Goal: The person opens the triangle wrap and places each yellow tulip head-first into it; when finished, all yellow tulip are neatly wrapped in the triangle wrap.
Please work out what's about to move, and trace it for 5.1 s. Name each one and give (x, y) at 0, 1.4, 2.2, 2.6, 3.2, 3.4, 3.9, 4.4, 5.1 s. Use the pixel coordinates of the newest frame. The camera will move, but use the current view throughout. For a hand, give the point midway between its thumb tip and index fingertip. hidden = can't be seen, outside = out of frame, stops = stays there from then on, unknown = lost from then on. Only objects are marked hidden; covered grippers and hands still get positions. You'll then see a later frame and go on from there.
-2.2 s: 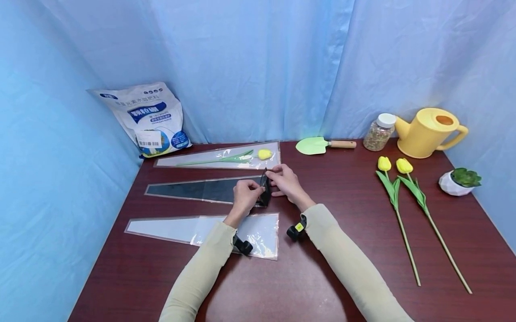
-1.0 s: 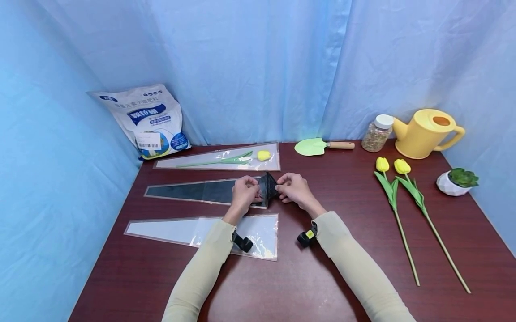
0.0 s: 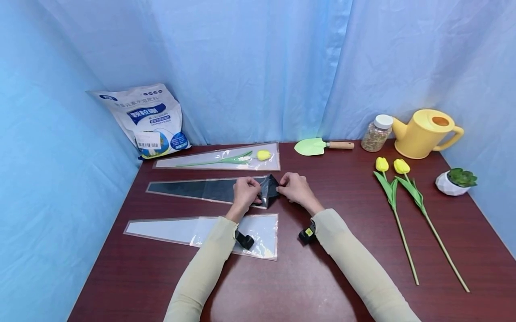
yellow tulip with green stem: (393, 208) (393, 208) (393, 208) (392, 208) (387, 200) (385, 197) (378, 186) (364, 176) (349, 168)
right hand: (283, 187) (364, 181) (392, 214) (395, 218) (385, 207) (384, 203) (378, 192) (361, 181) (342, 170)

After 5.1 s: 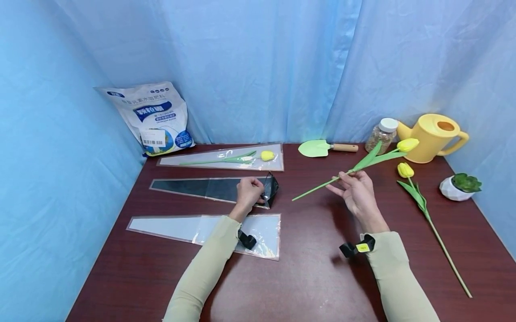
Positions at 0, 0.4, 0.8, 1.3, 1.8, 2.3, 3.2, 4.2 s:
black triangular flower wrap: (218, 189) (219, 190) (219, 189) (219, 190) (217, 190) (213, 200) (217, 193) (219, 191)
yellow tulip with green stem: (354, 170) (346, 167) (336, 166) (328, 165) (325, 167) (321, 168) (329, 167) (315, 168)
left hand: (267, 188) (267, 188) (267, 187) (267, 187) (269, 182) (269, 180) (270, 176) (273, 176)
right hand: (346, 172) (338, 169) (328, 167) (320, 168) (319, 167) (315, 168) (321, 167) (314, 166)

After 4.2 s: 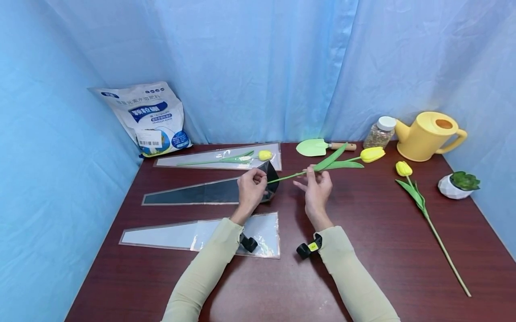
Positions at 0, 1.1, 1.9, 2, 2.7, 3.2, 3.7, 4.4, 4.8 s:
yellow tulip with green stem: (311, 171) (290, 175) (286, 176) (284, 177) (278, 177) (278, 178) (274, 180) (270, 182) (266, 182)
left hand: (270, 176) (270, 175) (273, 174) (275, 174) (279, 172) (282, 172) (283, 171) (286, 171) (288, 170)
right hand: (312, 166) (307, 166) (307, 166) (306, 167) (308, 168) (305, 170) (305, 170) (302, 172) (298, 173)

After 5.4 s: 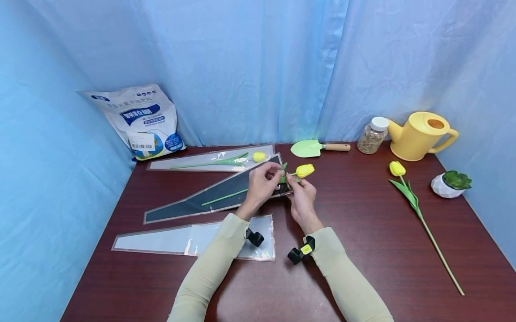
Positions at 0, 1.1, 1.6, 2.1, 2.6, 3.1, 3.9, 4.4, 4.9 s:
black triangular flower wrap: (222, 195) (240, 187) (240, 188) (239, 186) (240, 187) (241, 186) (237, 186) (226, 186) (218, 187)
yellow tulip with green stem: (260, 185) (264, 182) (264, 182) (262, 182) (258, 185) (247, 186) (237, 187) (227, 187) (218, 189)
left hand: (286, 170) (255, 184) (256, 180) (254, 177) (257, 179) (257, 179) (254, 178) (247, 178) (239, 181)
right hand: (292, 174) (305, 171) (304, 169) (318, 164) (316, 164) (305, 166) (295, 169) (290, 181) (280, 193)

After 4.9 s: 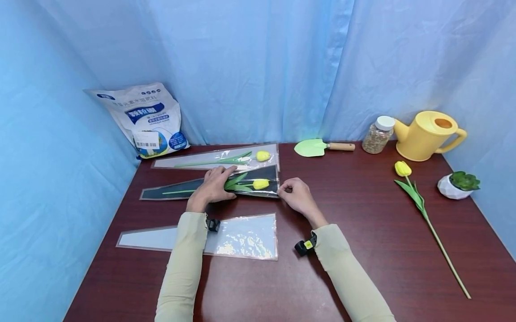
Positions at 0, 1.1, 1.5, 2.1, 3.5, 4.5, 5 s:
left hand: (242, 180) (241, 177) (248, 182) (261, 211) (265, 230) (266, 222) unknown
right hand: (283, 192) (288, 188) (291, 190) (285, 214) (277, 233) (279, 222) (276, 221)

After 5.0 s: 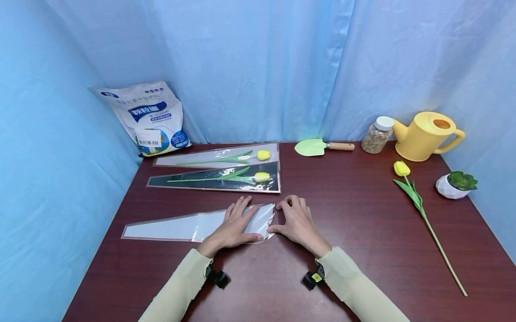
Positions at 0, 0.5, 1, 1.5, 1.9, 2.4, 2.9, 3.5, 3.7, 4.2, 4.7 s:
white triangular flower wrap: (210, 226) (210, 226) (208, 227) (212, 225) (212, 224) (212, 222) (213, 221) (216, 217) stops
right hand: (276, 219) (273, 214) (277, 212) (277, 207) (278, 195) (275, 193) (275, 196) (277, 198) (278, 200) (281, 206) (289, 211)

